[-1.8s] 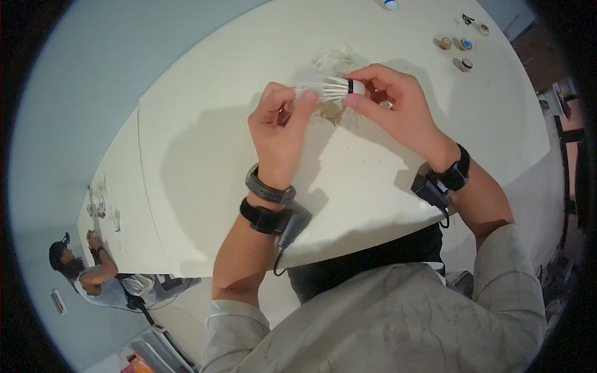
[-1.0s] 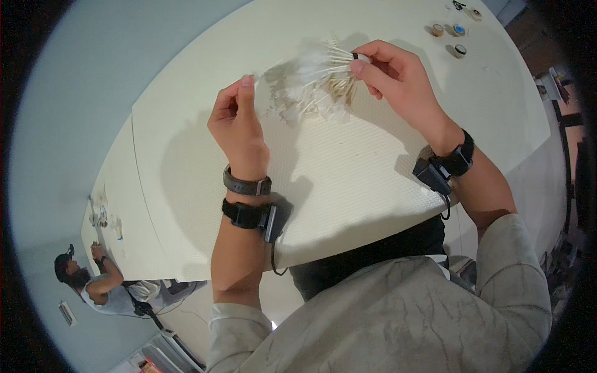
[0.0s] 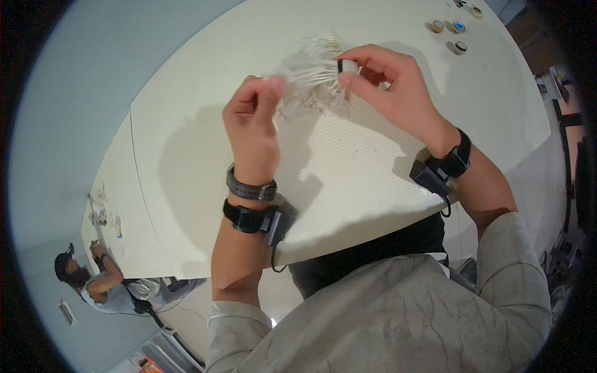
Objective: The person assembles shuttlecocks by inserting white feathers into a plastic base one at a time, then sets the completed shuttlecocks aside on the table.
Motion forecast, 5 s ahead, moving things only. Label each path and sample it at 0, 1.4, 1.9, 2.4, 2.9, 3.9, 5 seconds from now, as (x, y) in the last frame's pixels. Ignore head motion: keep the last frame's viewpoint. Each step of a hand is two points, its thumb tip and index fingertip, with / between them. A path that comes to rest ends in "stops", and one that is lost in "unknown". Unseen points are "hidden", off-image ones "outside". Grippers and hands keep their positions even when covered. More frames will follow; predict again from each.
shuttlecock cork base with black band and blue label: (347, 67) (352, 61) (361, 50) (344, 74) (365, 43) (350, 65) (350, 57)
left hand: (279, 80)/(283, 92) (278, 81)/(285, 84) (283, 82)/(281, 85) (292, 79)/(300, 89) (261, 75)/(269, 93) (293, 84)/(304, 87) (299, 82)/(312, 91)
right hand: (339, 89)/(335, 67) (347, 82)/(336, 54) (359, 66)/(349, 41) (346, 89)/(331, 64) (362, 60)/(354, 34) (353, 77)/(339, 59) (355, 76)/(344, 68)

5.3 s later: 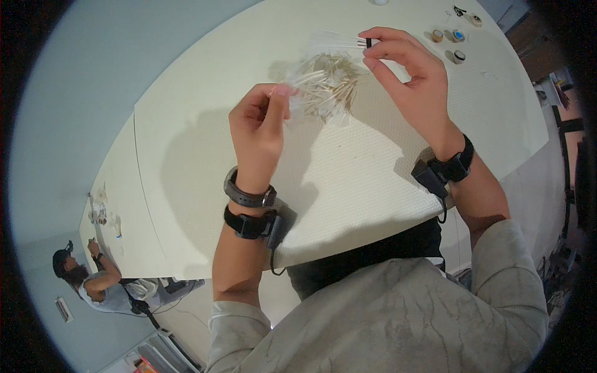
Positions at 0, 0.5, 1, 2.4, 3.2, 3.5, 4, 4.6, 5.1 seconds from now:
shuttlecock cork base with black band and blue label: (371, 44) (355, 69) (363, 61) (363, 51) (374, 39) (370, 41) (471, 41) (464, 52) (464, 55)
small bunch of white feathers: hidden (312, 80) (292, 82) hidden hidden hidden hidden hidden hidden
small bunch of white feathers: hidden hidden (323, 52) (286, 79) hidden hidden hidden hidden hidden
left hand: (285, 90)/(295, 94) (302, 93)/(304, 85) (278, 87)/(284, 93) (270, 85)/(279, 100) (303, 92)/(282, 54) (321, 105)/(307, 51) (339, 180)/(345, 162) (426, 227)/(438, 210) (429, 225)/(437, 213)
right hand: (368, 65)/(362, 55) (360, 81)/(352, 67) (361, 74)/(354, 62) (365, 62)/(362, 44) (371, 47)/(372, 32) (366, 45)/(365, 31) (468, 45)/(471, 39) (461, 59)/(464, 52) (462, 61)/(466, 56)

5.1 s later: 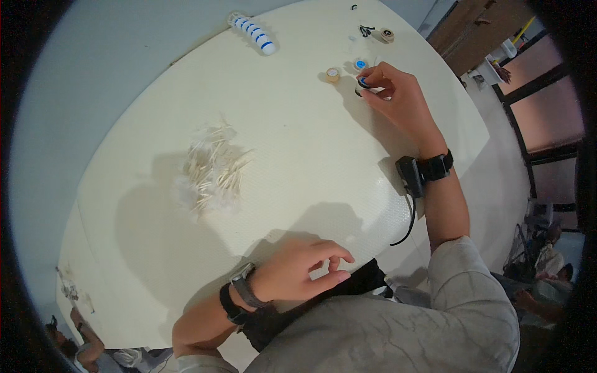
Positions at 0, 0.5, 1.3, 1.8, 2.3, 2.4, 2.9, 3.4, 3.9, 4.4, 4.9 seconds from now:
shuttlecock cork base with black band and blue label: (365, 83) (368, 82) (381, 76) stops
white cork base with black label: (386, 35) (386, 35) (392, 39) (278, 169) (285, 213) (283, 215) (277, 207) (279, 202) hidden hidden hidden
left hand: (343, 276)/(350, 262) (340, 273)/(347, 262) (345, 262)/(348, 252) (300, 216)/(297, 194) (271, 217)/(295, 195) (264, 217)/(293, 193) (257, 201)/(291, 189) (257, 197)/(280, 181) (352, 260)/(347, 246) (351, 292)/(346, 283) (335, 298)/(327, 290)
right hand: (362, 92)/(367, 83) (365, 82)/(371, 71) (385, 37)/(385, 26) (284, 183)/(269, 161) (287, 219)/(262, 203) (287, 220)/(263, 206) (297, 230)/(283, 207) (429, 254)/(411, 317) (423, 248)/(402, 313) (410, 258)/(390, 313) (401, 256)/(387, 283)

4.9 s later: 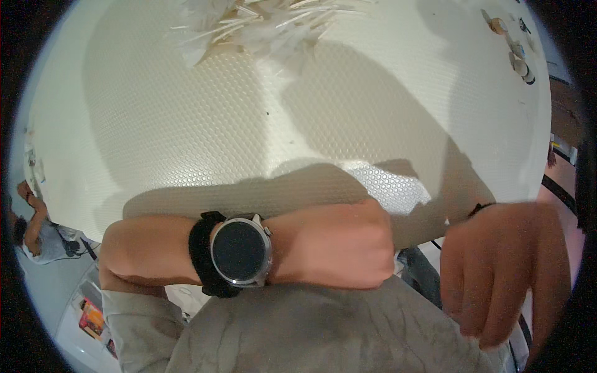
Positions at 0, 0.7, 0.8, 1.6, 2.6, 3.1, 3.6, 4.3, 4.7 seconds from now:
white cork base with black label: hidden hidden hidden hidden (333, 248) (463, 188) (459, 166) (460, 156) (462, 154)
left hand: (345, 266)/(341, 250) (363, 252)/(362, 235) (366, 251)/(364, 234) (380, 243)/(372, 227) (365, 280)/(358, 241) (372, 230)/(401, 160) unknown
right hand: (532, 320)/(505, 345) (491, 341)/(466, 350) (490, 340)/(466, 349) (387, 294)/(346, 261) (354, 274)/(349, 243) (447, 202)/(463, 179) (456, 177)/(459, 158) (460, 167)/(462, 147) (459, 164)/(462, 148)

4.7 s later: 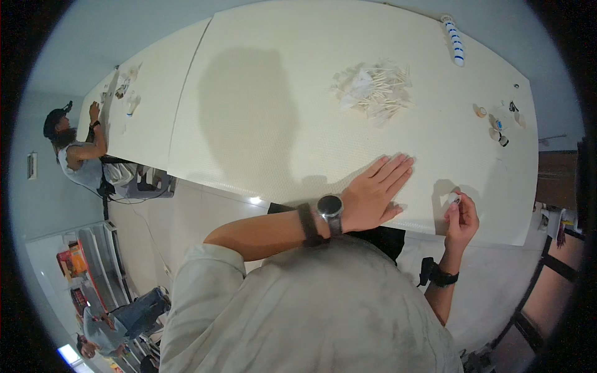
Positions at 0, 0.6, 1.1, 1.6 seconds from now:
left hand: (397, 211)/(408, 170) (363, 159)/(348, 121) (344, 134)/(318, 103) (270, 83)/(268, 57)

